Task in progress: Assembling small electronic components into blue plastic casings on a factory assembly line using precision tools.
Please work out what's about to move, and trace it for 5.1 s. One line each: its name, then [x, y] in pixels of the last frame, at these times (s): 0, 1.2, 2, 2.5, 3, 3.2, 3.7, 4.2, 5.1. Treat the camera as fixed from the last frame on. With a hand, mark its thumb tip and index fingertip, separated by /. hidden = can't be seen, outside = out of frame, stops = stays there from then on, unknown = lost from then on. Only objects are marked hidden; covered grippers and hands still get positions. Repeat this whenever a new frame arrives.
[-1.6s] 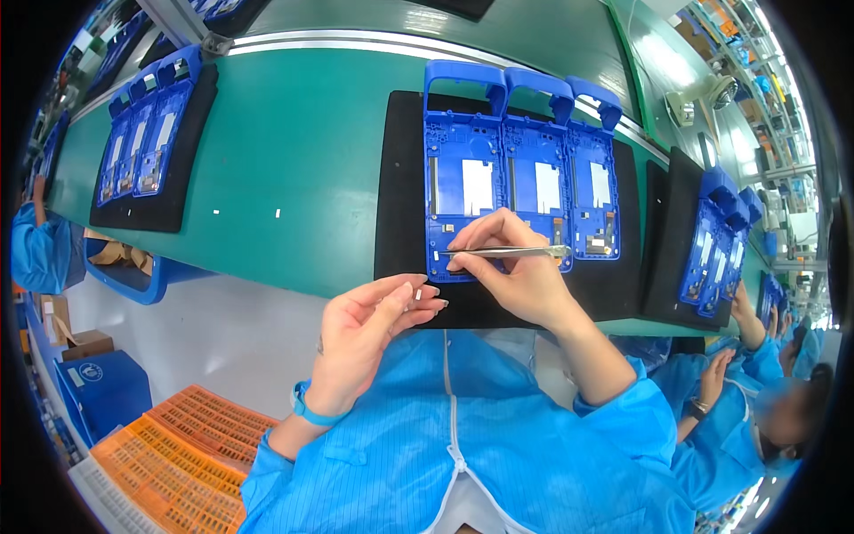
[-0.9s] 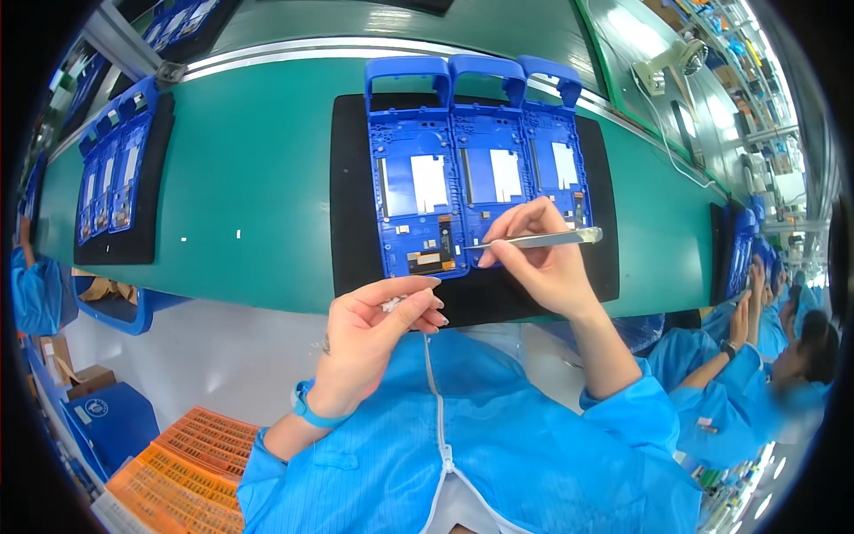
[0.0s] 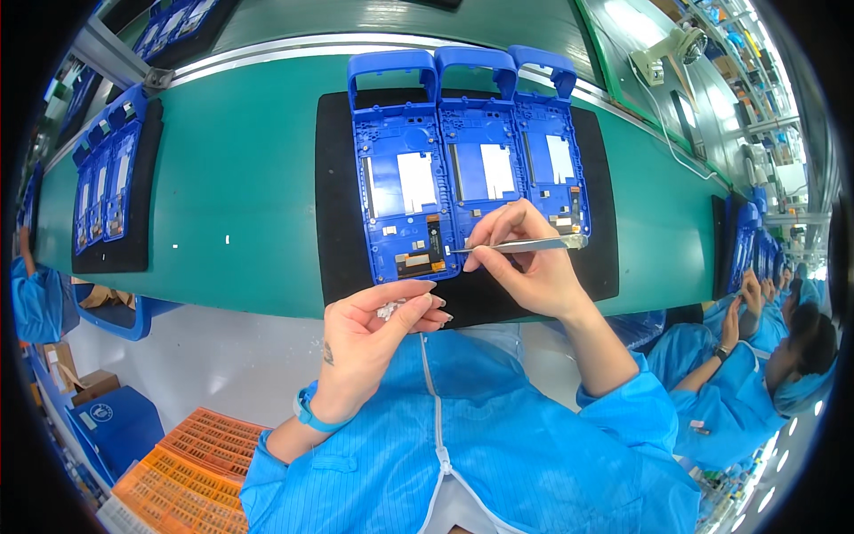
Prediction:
metal tweezers: hidden [538, 239] [538, 238] [538, 236] [535, 240] [537, 238] [554, 265] [533, 248] [583, 242]
handful of small white pieces: [388, 311] [413, 303] [412, 303] [411, 302] [411, 303] [420, 301] [445, 296] [415, 300] [468, 293]
left hand: [422, 301]/[430, 284] [450, 297]/[455, 281] unknown

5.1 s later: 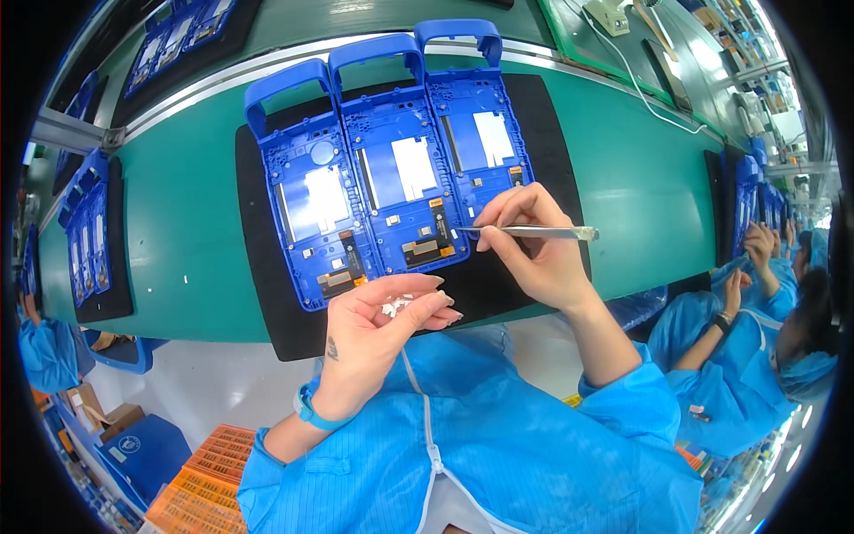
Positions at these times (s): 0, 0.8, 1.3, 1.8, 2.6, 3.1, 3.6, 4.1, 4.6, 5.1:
metal tweezers: [531, 231] [554, 224] [543, 213] [546, 211] [592, 208] [591, 211] [594, 206] [705, 352] [672, 383] [563, 202]
handful of small white pieces: [396, 306] [411, 289] hidden hidden [476, 261] [476, 261] [475, 263] hidden hidden hidden
left hand: [433, 300]/[437, 281] [449, 283]/[456, 268] unknown
right hand: [489, 235]/[504, 226] [514, 237]/[531, 223] [505, 216]/[521, 206] [508, 215]/[524, 206] [557, 205]/[572, 201] [557, 204]/[572, 200] [563, 207]/[579, 202] [695, 341]/[700, 342] [663, 368]/[670, 371] [577, 216]/[581, 209]

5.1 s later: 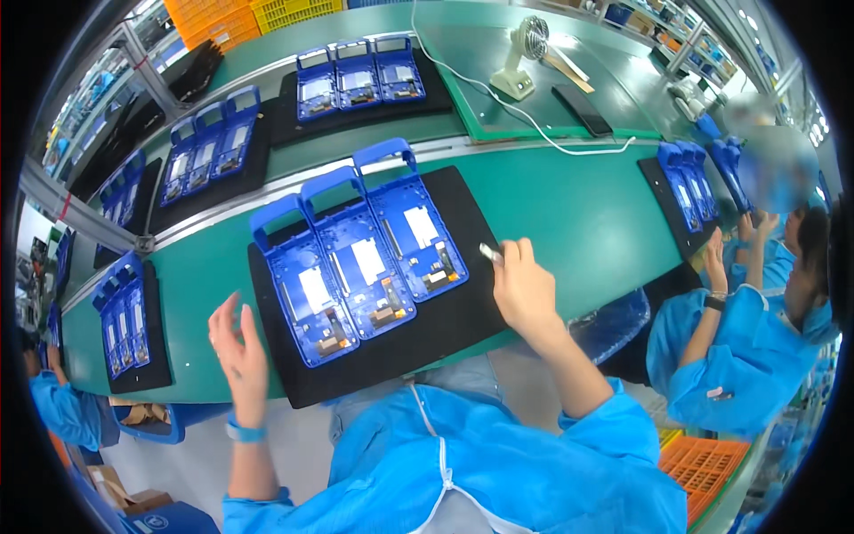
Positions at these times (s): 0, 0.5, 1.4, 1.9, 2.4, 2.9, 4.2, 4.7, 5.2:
metal tweezers: [492, 255] [653, 248] [425, 203] [481, 200] [522, 277] [445, 329] [378, 288] [361, 278] [370, 298]
black mat with three blue casings: [366, 271] [552, 226] [586, 212] stops
black mat with three blue casings: [358, 83] [358, 83] [346, 86] [330, 210] [381, 252] [391, 250] stops
left hand: [259, 315]/[262, 302] [479, 248]/[465, 237] [273, 114]/[277, 117] [262, 315]/[261, 291] [289, 349]/[275, 356] [274, 515]/[283, 474] [278, 344]/[301, 336] [302, 334]/[314, 317] [304, 338]/[314, 326]
right hand: [506, 262]/[512, 255] [648, 250]/[653, 251] [408, 210]/[403, 217] [478, 209]/[484, 200] [516, 277]/[518, 274] [441, 327]/[436, 320] [370, 281]/[362, 287] [337, 286]/[343, 279] [348, 306]/[353, 299]

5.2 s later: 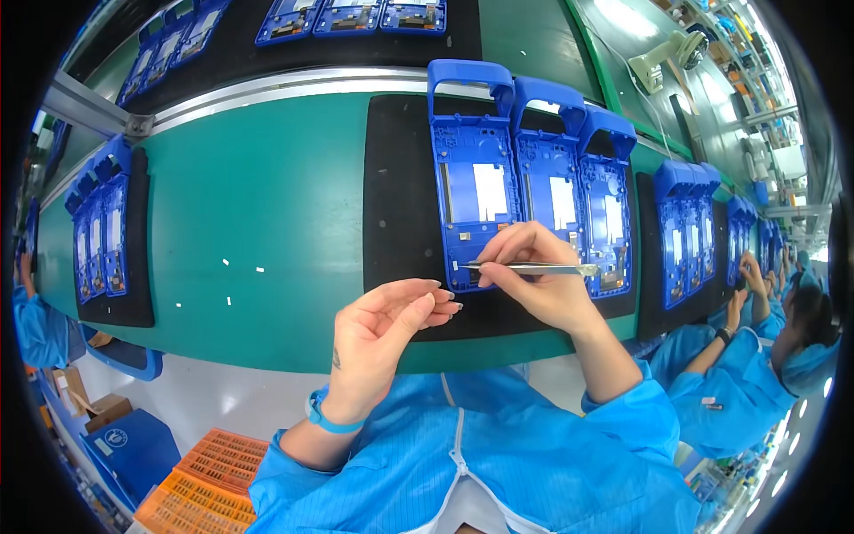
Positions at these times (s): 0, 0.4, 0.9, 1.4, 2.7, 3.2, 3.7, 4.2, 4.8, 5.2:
metal tweezers: [531, 268] [529, 265] [530, 262] [533, 264] [580, 264] [606, 270] [598, 272] [635, 276] stops
left hand: [425, 300]/[435, 282] [428, 310]/[439, 290] [421, 311]/[433, 290] [425, 311]/[434, 288] [500, 307]/[508, 289] [515, 311]/[521, 297] [526, 314]/[529, 303] [548, 310]/[552, 299] [562, 309]/[565, 299] [562, 307]/[564, 298]
right hand: [490, 268]/[506, 263] [488, 268]/[502, 260] [487, 269]/[501, 262] [490, 271]/[504, 263] [543, 264]/[558, 258] [569, 274]/[585, 270] [563, 272]/[577, 268] [603, 277]/[616, 275] stops

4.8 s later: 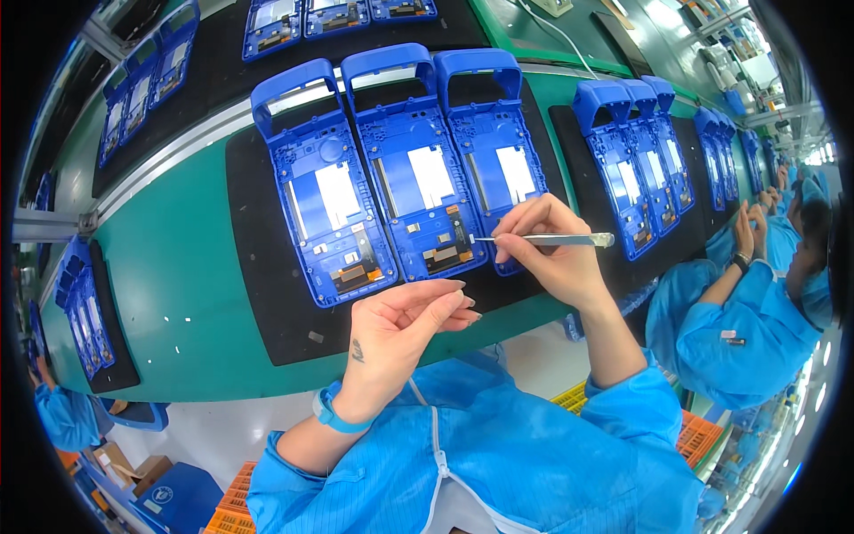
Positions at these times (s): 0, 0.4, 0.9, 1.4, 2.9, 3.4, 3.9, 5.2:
metal tweezers: [547, 240] [547, 240] [568, 247] [567, 250] [603, 239] [601, 229] [603, 223] [487, 3]
left hand: [453, 298]/[461, 285] [452, 297]/[460, 283] [474, 299]/[478, 284] [476, 296]/[480, 282] unknown
right hand: [504, 241]/[521, 237] [503, 243]/[519, 236] [530, 250]/[545, 246] [526, 254]/[539, 248] [571, 238]/[584, 236] [570, 231]/[581, 228] [569, 230]/[584, 225] [479, 14]/[472, 24]

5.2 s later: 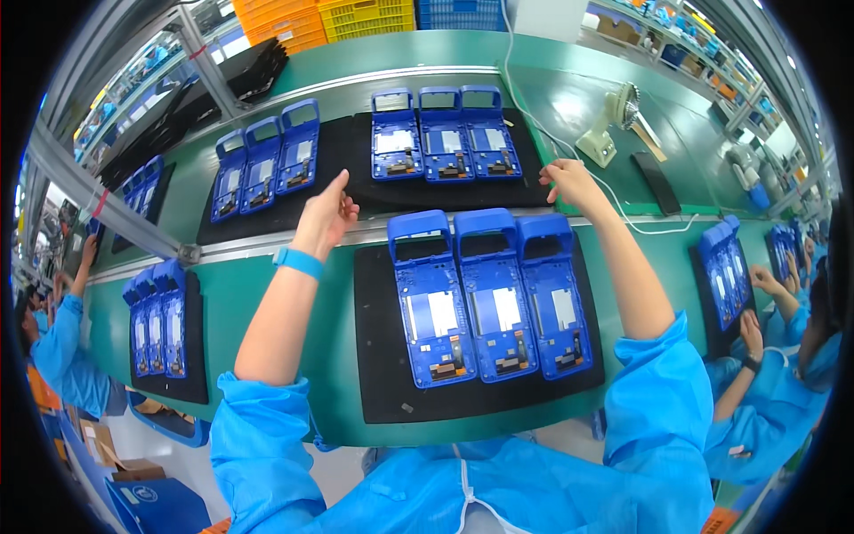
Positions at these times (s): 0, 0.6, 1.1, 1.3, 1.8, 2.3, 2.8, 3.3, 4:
metal tweezers: [554, 158] [534, 152] [567, 113] [619, 182] [650, 334] [462, 368] [464, 363] [503, 369] [518, 356]
black mat with three blue casings: [440, 150] [437, 147] [434, 106] [459, 179] [480, 303] stops
left hand: [346, 177]/[345, 195] [328, 167]/[322, 180] [286, 139]/[290, 142] [265, 254]/[280, 239] [301, 410]/[322, 408] [403, 403]/[410, 388] [406, 402]/[413, 386] [419, 401]/[425, 385] [450, 398]/[453, 371]
right hand: [548, 169]/[542, 175] [512, 164]/[529, 168] [540, 114]/[554, 121] [593, 202]/[596, 197] [646, 308]/[622, 301] [430, 375]/[438, 367] [433, 369]/[441, 363] [472, 375]/[488, 364] [482, 358]/[494, 352]

